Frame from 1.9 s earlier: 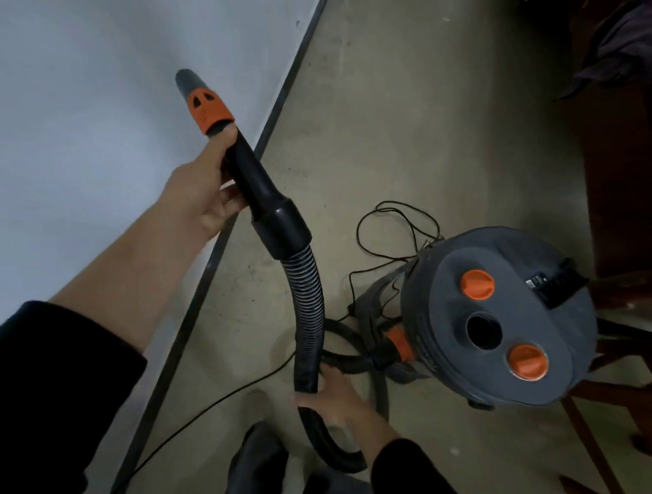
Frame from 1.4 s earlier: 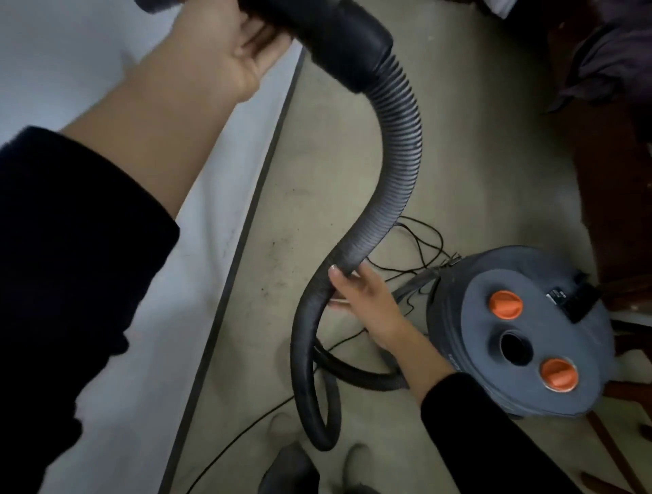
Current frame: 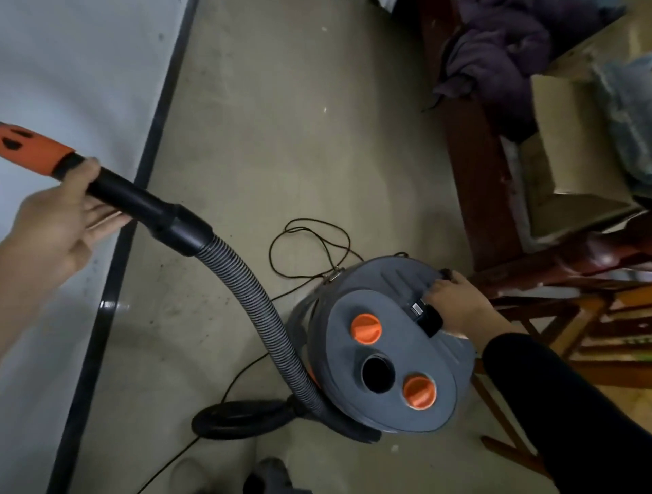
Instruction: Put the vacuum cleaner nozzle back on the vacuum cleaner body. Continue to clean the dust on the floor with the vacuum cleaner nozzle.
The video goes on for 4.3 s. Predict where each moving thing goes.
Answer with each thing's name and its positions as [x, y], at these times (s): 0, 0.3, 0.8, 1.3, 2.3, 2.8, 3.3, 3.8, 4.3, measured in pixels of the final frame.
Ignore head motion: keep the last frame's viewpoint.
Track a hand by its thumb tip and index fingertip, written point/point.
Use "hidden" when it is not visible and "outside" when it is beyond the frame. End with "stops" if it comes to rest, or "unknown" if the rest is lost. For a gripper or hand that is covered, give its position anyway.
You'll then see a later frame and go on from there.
black vacuum hose with orange and gray nozzle: [158, 217] [186, 232] [242, 235] [248, 232] [170, 382] [161, 411] [164, 420] [154, 443] [160, 416]
gray canister vacuum body with orange knobs: [389, 344] [393, 349] [429, 394] [311, 358] stops
left hand: [98, 155]/[105, 171] [139, 177]/[141, 187] [205, 186]/[206, 196] [205, 176]/[209, 186] [154, 377]/[166, 380] [146, 410]/[159, 405] [150, 418]/[165, 416] [141, 443]/[155, 439] [147, 411]/[159, 408]
right hand: [440, 315]/[425, 298] [451, 326]/[437, 306] [508, 399]/[499, 388] [285, 298]/[288, 266] [179, 394]/[180, 378] [171, 422]/[169, 402] [171, 428]/[170, 411] [162, 446]/[160, 430] [167, 425]/[167, 406]

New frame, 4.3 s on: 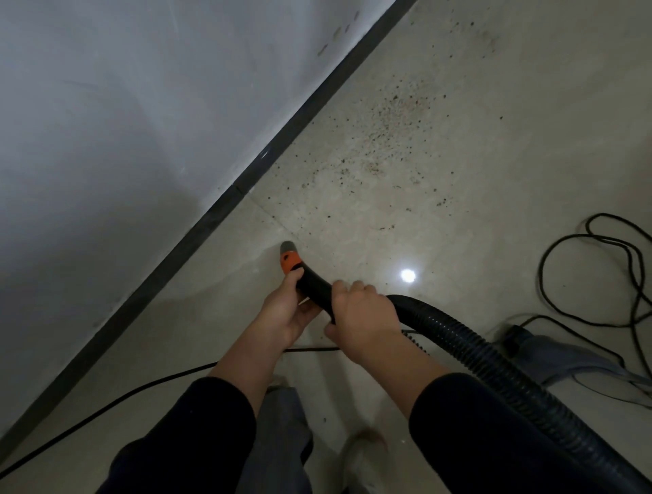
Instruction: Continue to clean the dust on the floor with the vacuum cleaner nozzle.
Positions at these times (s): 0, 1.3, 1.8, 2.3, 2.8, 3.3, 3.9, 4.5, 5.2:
black vacuum hose with orange and gray nozzle: [318, 290] [333, 296] [344, 282] [304, 287] [280, 281] [261, 269] [284, 262] [319, 270] [345, 315]
left hand: [305, 270]/[313, 277] [322, 272]/[330, 274] [337, 261]/[343, 264] [292, 266]/[303, 267] [267, 262]/[280, 262] [250, 251]/[260, 252] [275, 244]/[284, 243] [313, 254]/[321, 253] [344, 300]/[352, 306]
right hand: [330, 314]/[338, 286] [346, 328]/[342, 302] [358, 314]/[354, 287] [322, 316]/[311, 287] [300, 309]/[286, 279] [283, 296]/[269, 266] [305, 292]/[295, 261] [337, 307]/[333, 276] [365, 357]/[363, 323]

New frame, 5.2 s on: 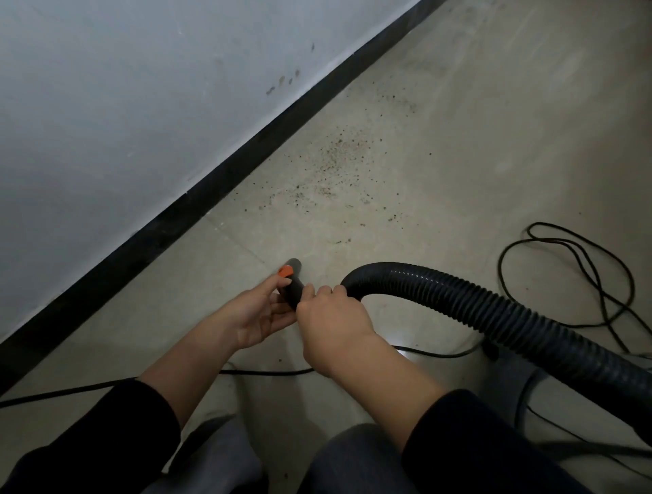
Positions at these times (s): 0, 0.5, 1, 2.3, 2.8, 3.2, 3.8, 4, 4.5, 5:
black vacuum hose with orange and gray nozzle: [293, 292] [312, 266] [337, 245] [268, 226] [241, 228] [229, 221] [240, 212] [248, 216] [267, 229] [272, 220]
left hand: [293, 282]/[305, 296] [312, 262]/[316, 277] [338, 243]/[341, 253] [267, 215]/[276, 231] [239, 218]/[248, 228] [226, 211]/[238, 220] [237, 201]/[247, 209] [245, 204]/[255, 214] [263, 216]/[272, 226] [267, 208]/[276, 218]
right hand: [314, 325]/[310, 291] [323, 300]/[322, 277] [339, 277]/[341, 261] [284, 248]/[281, 228] [259, 250]/[256, 223] [246, 242]/[243, 217] [253, 233]/[251, 201] [262, 238]/[259, 208] [282, 251]/[280, 220] [287, 239]/[281, 204]

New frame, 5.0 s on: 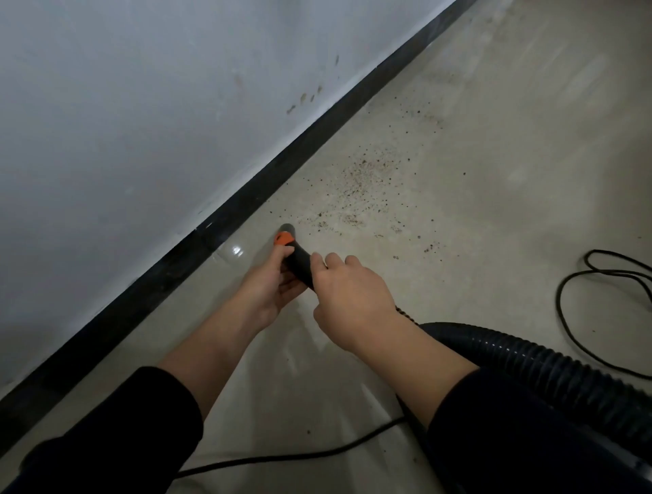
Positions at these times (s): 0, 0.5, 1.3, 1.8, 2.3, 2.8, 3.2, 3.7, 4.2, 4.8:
black vacuum hose with orange and gray nozzle: [301, 265] [286, 235] [299, 228] [331, 243] [347, 254] [364, 260] [335, 234] [352, 237] [380, 254] [412, 275]
left hand: [294, 248]/[303, 258] [279, 221]/[286, 230] [294, 217]/[306, 228] [323, 230]/[334, 242] [338, 239]/[347, 248] [356, 246]/[362, 254] [329, 220]/[336, 231] [346, 222]/[352, 240] [377, 246]/[384, 250] [414, 264]/[414, 278]
right hand: [323, 292]/[314, 247] [304, 255]/[294, 216] [318, 244]/[310, 205] [351, 264]/[342, 230] [365, 280]/[358, 242] [387, 287]/[380, 262] [358, 256]/[352, 238] [372, 255]/[366, 236] [402, 275]/[395, 259] [432, 297]/[427, 276]

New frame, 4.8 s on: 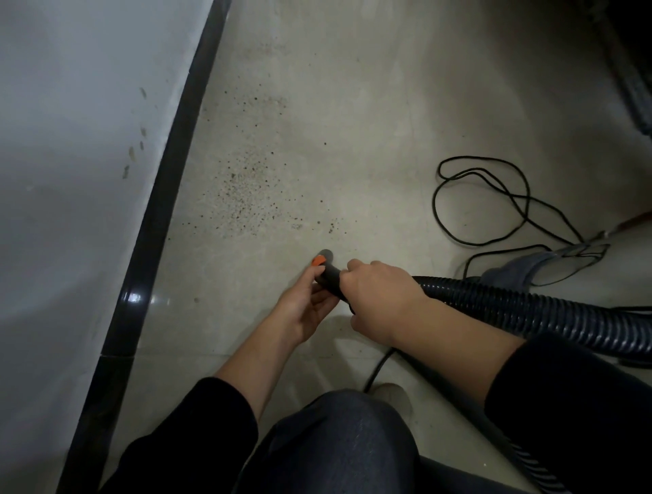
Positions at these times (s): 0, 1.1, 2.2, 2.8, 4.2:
black vacuum hose with orange and gray nozzle: [332, 280] [336, 245] [297, 248] [260, 258] [192, 267]
left hand: [328, 266]/[334, 272] [335, 234]/[340, 240] [290, 234]/[297, 237] [251, 246]/[262, 252] [182, 257]/[196, 260]
right hand: [357, 300]/[344, 283] [359, 263]/[347, 246] [323, 262]/[309, 245] [286, 271]/[272, 252] [220, 280]/[200, 255]

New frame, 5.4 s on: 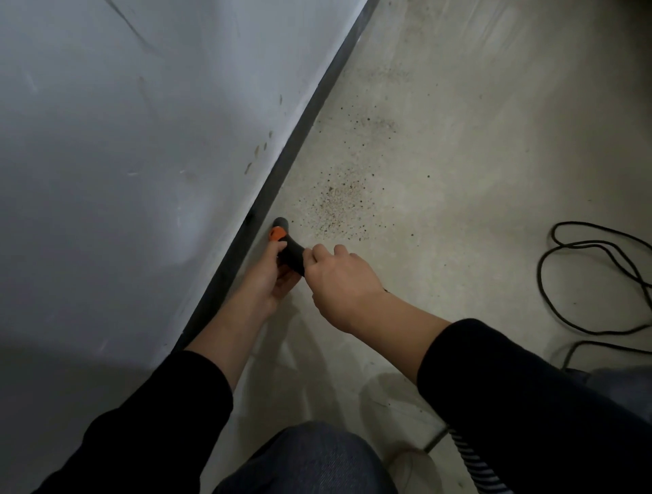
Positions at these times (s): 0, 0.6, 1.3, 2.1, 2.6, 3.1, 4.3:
black vacuum hose with orange and gray nozzle: [293, 256] [320, 266] [367, 264] [426, 252] [435, 250] [449, 257] [371, 253]
left hand: [286, 244]/[295, 248] [313, 254]/[323, 261] [361, 252]/[365, 263] [421, 248]/[424, 262] [430, 247]/[431, 263] [438, 259]/[442, 268] [365, 235]/[364, 249]
right hand: [322, 281]/[309, 244] [351, 290]/[336, 262] [396, 288]/[384, 268] [448, 278]/[436, 260] [455, 279]/[440, 251] [462, 288]/[448, 261] [395, 281]/[390, 250]

